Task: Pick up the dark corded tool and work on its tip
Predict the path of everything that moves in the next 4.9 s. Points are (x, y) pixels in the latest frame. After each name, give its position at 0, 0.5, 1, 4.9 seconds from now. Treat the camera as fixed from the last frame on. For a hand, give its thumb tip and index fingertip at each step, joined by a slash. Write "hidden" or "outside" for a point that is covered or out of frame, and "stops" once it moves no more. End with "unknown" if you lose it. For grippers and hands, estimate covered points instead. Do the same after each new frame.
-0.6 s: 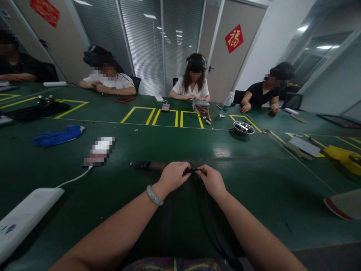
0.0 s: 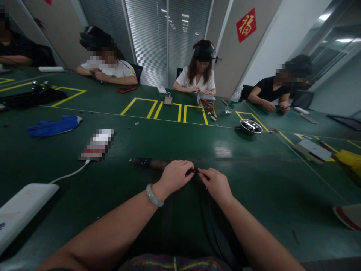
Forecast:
left hand: (194, 173)/(193, 171) (193, 173)/(192, 171) (192, 178)/(195, 177) (196, 188)/(201, 174)

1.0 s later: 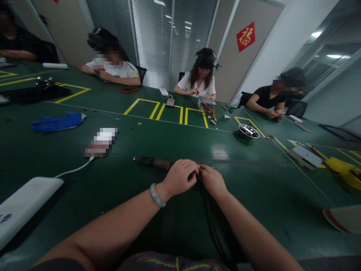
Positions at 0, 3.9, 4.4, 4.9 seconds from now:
dark corded electric screwdriver: (165, 165) hidden (205, 152) (172, 167)
left hand: (194, 177)/(197, 176) (197, 187)/(202, 174) (195, 201)/(205, 203) (195, 203)/(205, 207)

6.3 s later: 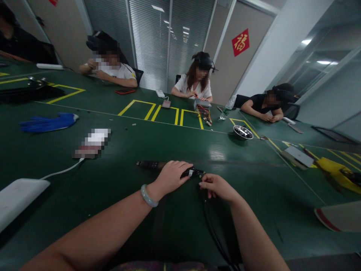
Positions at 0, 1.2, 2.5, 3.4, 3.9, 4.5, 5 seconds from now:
dark corded electric screwdriver: (165, 167) (169, 167) (168, 168) (167, 167) (167, 167) (236, 172) (250, 178)
left hand: (191, 176)/(194, 166) (200, 172)/(199, 172) (199, 174)/(198, 173) (191, 192)/(202, 180) (182, 211)/(193, 188) (179, 210)/(191, 190) (179, 199)/(188, 181)
right hand: (201, 184)/(202, 185) (207, 175)/(206, 174) (206, 174)/(203, 175) (204, 173)/(198, 170) (202, 171)/(198, 168) (264, 195)/(262, 192) (254, 191)/(261, 179)

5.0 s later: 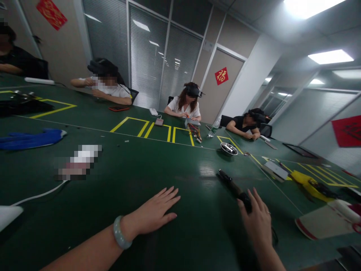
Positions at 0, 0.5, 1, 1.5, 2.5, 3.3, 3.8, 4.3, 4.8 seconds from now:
dark corded electric screwdriver: (236, 190) (237, 191) (237, 191) (236, 189) (225, 182) (157, 191) stops
right hand: (241, 203)/(246, 191) (147, 223)/(144, 201) (149, 224)/(146, 201) (223, 178)/(235, 174) (227, 187)/(231, 187) (167, 201)/(169, 188) (192, 200)/(192, 183) (207, 223)/(207, 223) (193, 207)/(194, 214)

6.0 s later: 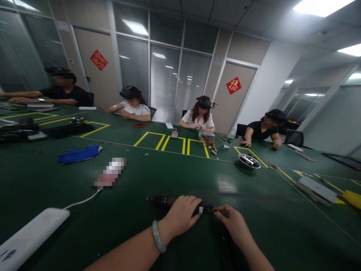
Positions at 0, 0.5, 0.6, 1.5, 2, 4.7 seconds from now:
dark corded electric screwdriver: (174, 203) (174, 203) (174, 204) (178, 204) (178, 203) (283, 213)
left hand: (200, 216)/(203, 202) (200, 214)/(206, 204) (200, 215)/(206, 204) (208, 212)/(209, 211) (209, 212)/(209, 212) (190, 260)/(203, 232)
right hand: (217, 213)/(216, 212) (218, 214)/(218, 215) (219, 214)/(219, 215) (217, 215)/(215, 217) (215, 213)/(213, 213) (318, 245)/(320, 256)

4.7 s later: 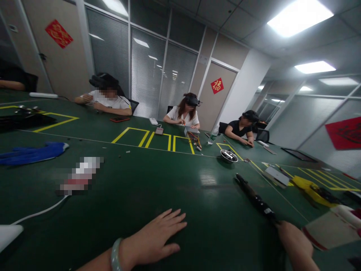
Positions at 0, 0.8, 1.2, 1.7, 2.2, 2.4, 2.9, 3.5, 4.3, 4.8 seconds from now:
dark corded electric screwdriver: (254, 197) (253, 196) (253, 196) (250, 195) (247, 194) (247, 193) (175, 196) (152, 207) (155, 209) (159, 207)
left hand: (178, 252)/(189, 224) (175, 241)/(183, 212) (175, 241)/(184, 214) (178, 236)/(183, 211) (178, 236)/(184, 210) unknown
right hand: (276, 219)/(277, 227) (148, 269)/(146, 228) (162, 248)/(162, 212) unknown

